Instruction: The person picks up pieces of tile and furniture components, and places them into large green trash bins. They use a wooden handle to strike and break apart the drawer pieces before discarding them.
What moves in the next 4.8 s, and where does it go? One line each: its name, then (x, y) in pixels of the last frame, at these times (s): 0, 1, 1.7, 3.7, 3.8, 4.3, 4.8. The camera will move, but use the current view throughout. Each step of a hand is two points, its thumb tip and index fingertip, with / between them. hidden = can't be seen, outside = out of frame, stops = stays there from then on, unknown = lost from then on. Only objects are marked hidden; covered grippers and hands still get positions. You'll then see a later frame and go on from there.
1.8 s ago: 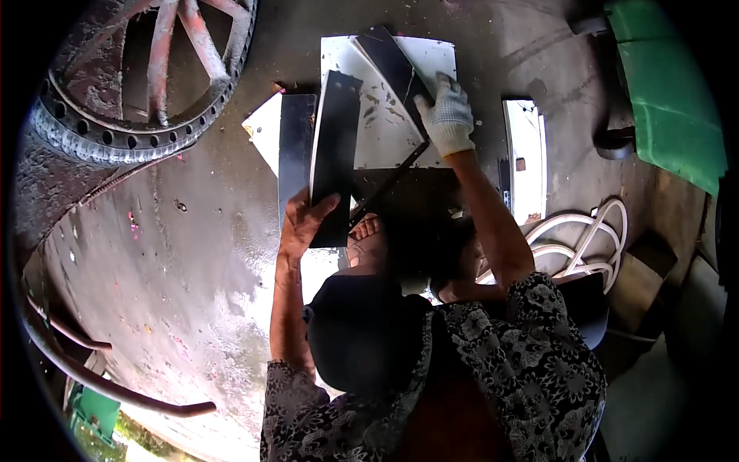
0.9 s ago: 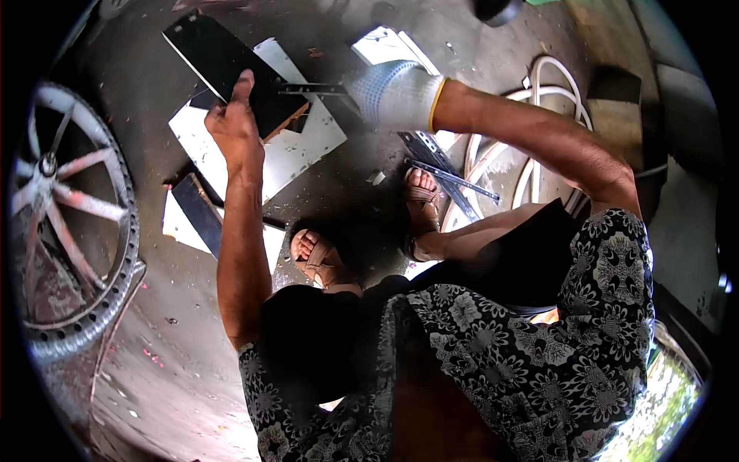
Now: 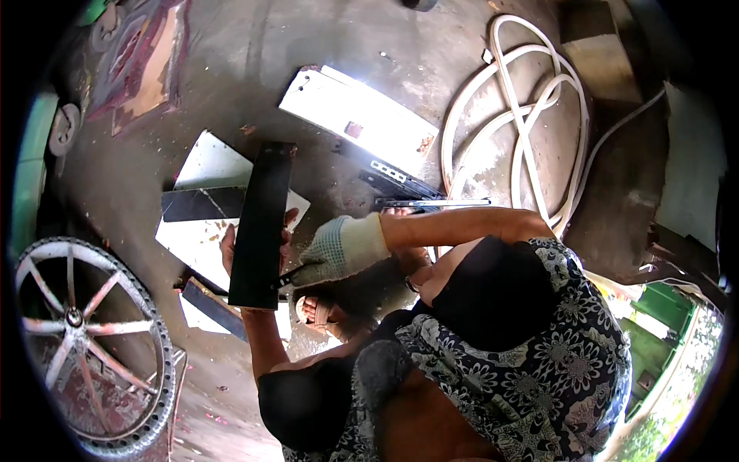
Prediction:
black drawer panels bundle: (262, 225) (208, 201) (217, 231) (234, 317) (235, 316) (233, 309) (216, 305)
long white drawer panels stack: (360, 118) (360, 118) (360, 118) (208, 229) (207, 227) (210, 227) (209, 255)
black metal drawer slide rail: (293, 275) (292, 215) (416, 166) hidden hidden hidden hidden
left hand: (230, 223)/(275, 203) (217, 195)/(211, 173) (238, 254)/(221, 229) (245, 314)/(243, 314) (245, 319)/(245, 317) (239, 312)/(235, 317) (222, 306)/(217, 314)
right hand: (314, 277)/(314, 268) (322, 218)/(286, 216) (411, 179)/(420, 173) (206, 204)/(213, 181) (209, 215)/(212, 188) (212, 217)/(213, 176) (209, 259)/(229, 231)

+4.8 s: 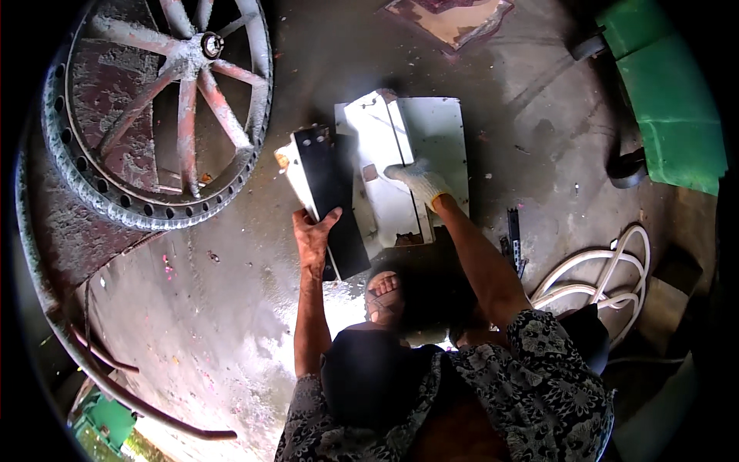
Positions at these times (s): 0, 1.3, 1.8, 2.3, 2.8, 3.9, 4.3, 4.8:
black drawer panels bundle: (329, 202) (460, 453) hidden hidden hidden hidden hidden outside
left hand: (338, 210)/(315, 208) outside/(393, 425) unknown
right hand: (384, 173)/(403, 173) outside/(614, 417) unknown

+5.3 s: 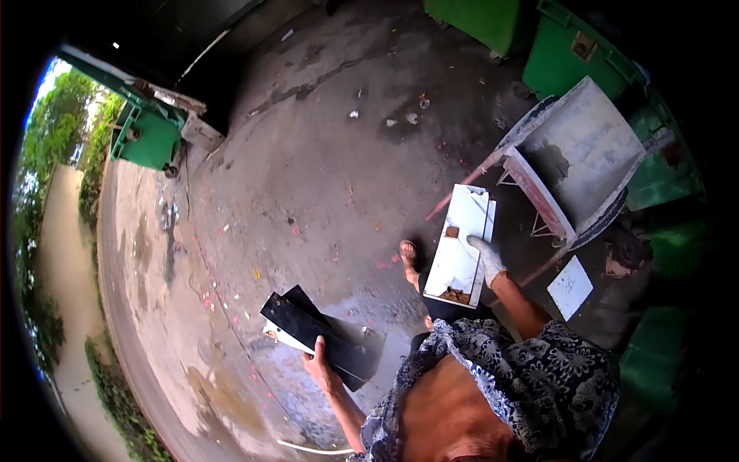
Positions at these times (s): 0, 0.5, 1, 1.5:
black drawer panels bundle: (321, 337) (269, 236) (293, 129) (347, 26)
long white drawer panels stack: (461, 245) (423, 165) (433, 120) (467, 67)
left hand: (318, 338)/(317, 341) (262, 234)/(267, 245) (290, 125)/(287, 136) (343, 23)/(343, 30)
right hand: (470, 238)/(464, 236) (434, 158)/(437, 165) (444, 114)/(442, 124) (474, 66)/(477, 69)

